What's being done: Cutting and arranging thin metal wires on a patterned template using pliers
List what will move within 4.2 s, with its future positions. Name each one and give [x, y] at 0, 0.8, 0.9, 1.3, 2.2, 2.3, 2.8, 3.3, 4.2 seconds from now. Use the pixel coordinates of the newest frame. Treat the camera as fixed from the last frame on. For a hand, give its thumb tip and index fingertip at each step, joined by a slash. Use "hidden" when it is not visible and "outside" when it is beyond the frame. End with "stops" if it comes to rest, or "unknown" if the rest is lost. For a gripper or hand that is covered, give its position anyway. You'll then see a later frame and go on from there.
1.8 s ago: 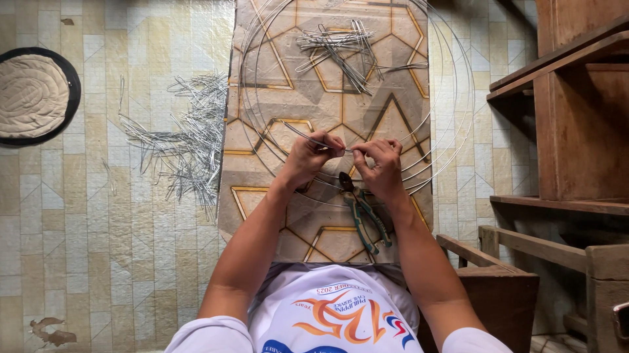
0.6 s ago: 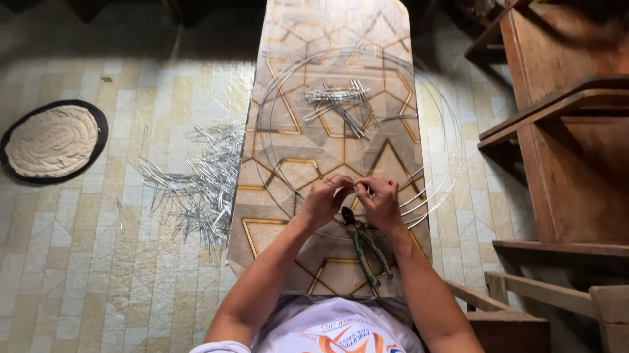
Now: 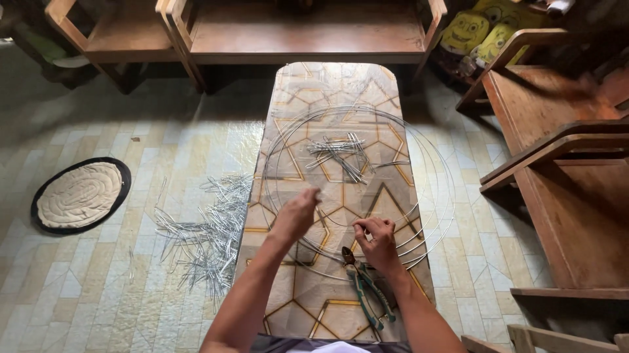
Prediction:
large coil of thin wire: [359, 188] [360, 191] [360, 191] [356, 189] [344, 188] [343, 189] [339, 189] [339, 186] [337, 176]
left hand: [318, 203]/[318, 194] [322, 215]/[329, 208] [330, 219]/[335, 218] [357, 227]/[360, 223] [356, 230]/[357, 226] [353, 229]/[355, 226] [352, 233]/[352, 229] [354, 228]/[350, 230] [357, 226]/[352, 228]
right hand: [353, 225]/[352, 225] [355, 226]/[353, 225] [355, 226]/[353, 225] [357, 226]/[360, 216] [338, 226]/[390, 224] [341, 224]/[384, 221] [342, 221]/[373, 220] [349, 219]/[373, 219] [350, 217]/[369, 219]

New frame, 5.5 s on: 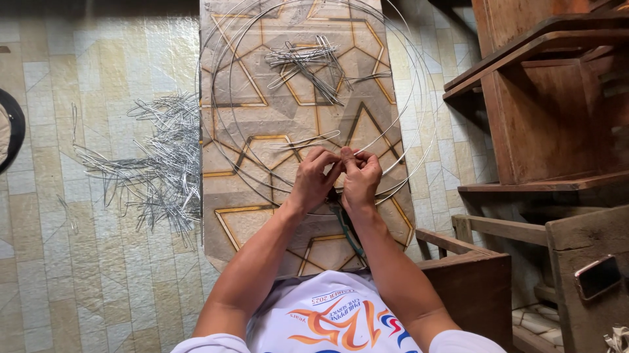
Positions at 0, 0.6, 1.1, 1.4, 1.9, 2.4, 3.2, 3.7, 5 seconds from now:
green-handled cutting pliers: [347, 226] [347, 226] [347, 226] [347, 226] [347, 226] [347, 226] [375, 119] [355, 115] [355, 115]
large coil of thin wire: [316, 98] [316, 106] [312, 106] [315, 106] [314, 110] [315, 115] [312, 98] [311, 95] [327, 101]
left hand: [341, 161]/[342, 163] [342, 160]/[341, 161] [335, 156]/[334, 158] [334, 153]/[333, 153] [331, 155]/[330, 153] [328, 151]/[329, 152] [285, 138]/[285, 138] [258, 127]/[261, 128] [270, 144]/[260, 130]
right hand: [345, 147]/[355, 153] [349, 146]/[354, 152] [488, 145]/[485, 149] unknown

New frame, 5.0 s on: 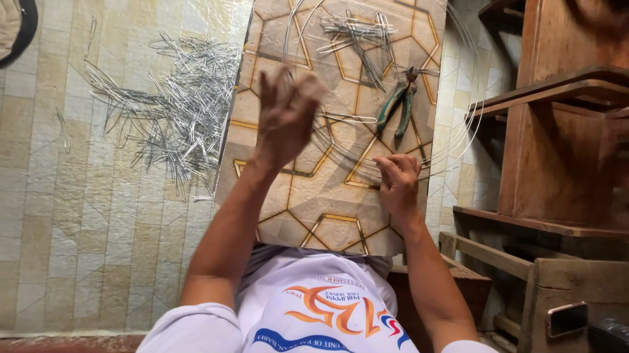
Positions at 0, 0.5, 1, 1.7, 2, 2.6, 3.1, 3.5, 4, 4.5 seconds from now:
green-handled cutting pliers: [400, 100] [399, 96] [417, 159] [378, 190] [376, 190] [379, 192] [380, 182] [376, 181] stops
short bent wire piece: hidden hidden hidden hidden hidden hidden hidden [326, 141] [313, 143] [312, 148]
left hand: [316, 103]/[309, 86] [350, 156]/[346, 152] [351, 159]/[348, 154] [352, 156]/[350, 153] [351, 157]/[349, 153] [354, 158]/[353, 157] [355, 153]/[354, 151] [359, 158]/[368, 148] [381, 154]/[377, 154] [382, 153]/[376, 157]
right hand: [380, 162]/[375, 157] [385, 102]/[402, 111] [441, 176]/[416, 175] [380, 193]/[376, 206] [376, 197]/[373, 208] [370, 202]/[371, 195] [354, 204]/[371, 195] [354, 199]/[369, 198] [359, 197]/[368, 199] [357, 197]/[365, 195]

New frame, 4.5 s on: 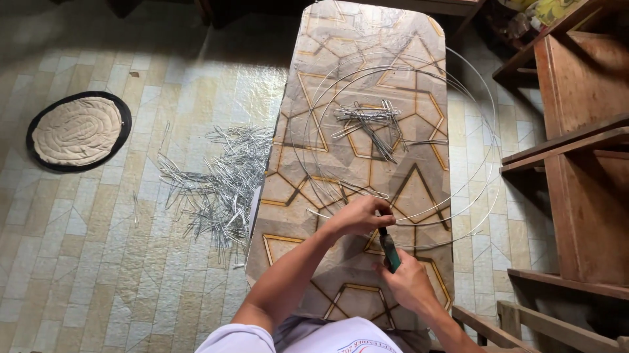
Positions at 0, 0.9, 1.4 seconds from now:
green-handled cutting pliers: [388, 247] [385, 285] [385, 285]
left hand: [395, 220]/[390, 223] [386, 235]/[379, 236] [427, 186]/[427, 169]
right hand: [374, 264]/[384, 261] [413, 239]/[410, 221] [409, 232]/[406, 227]

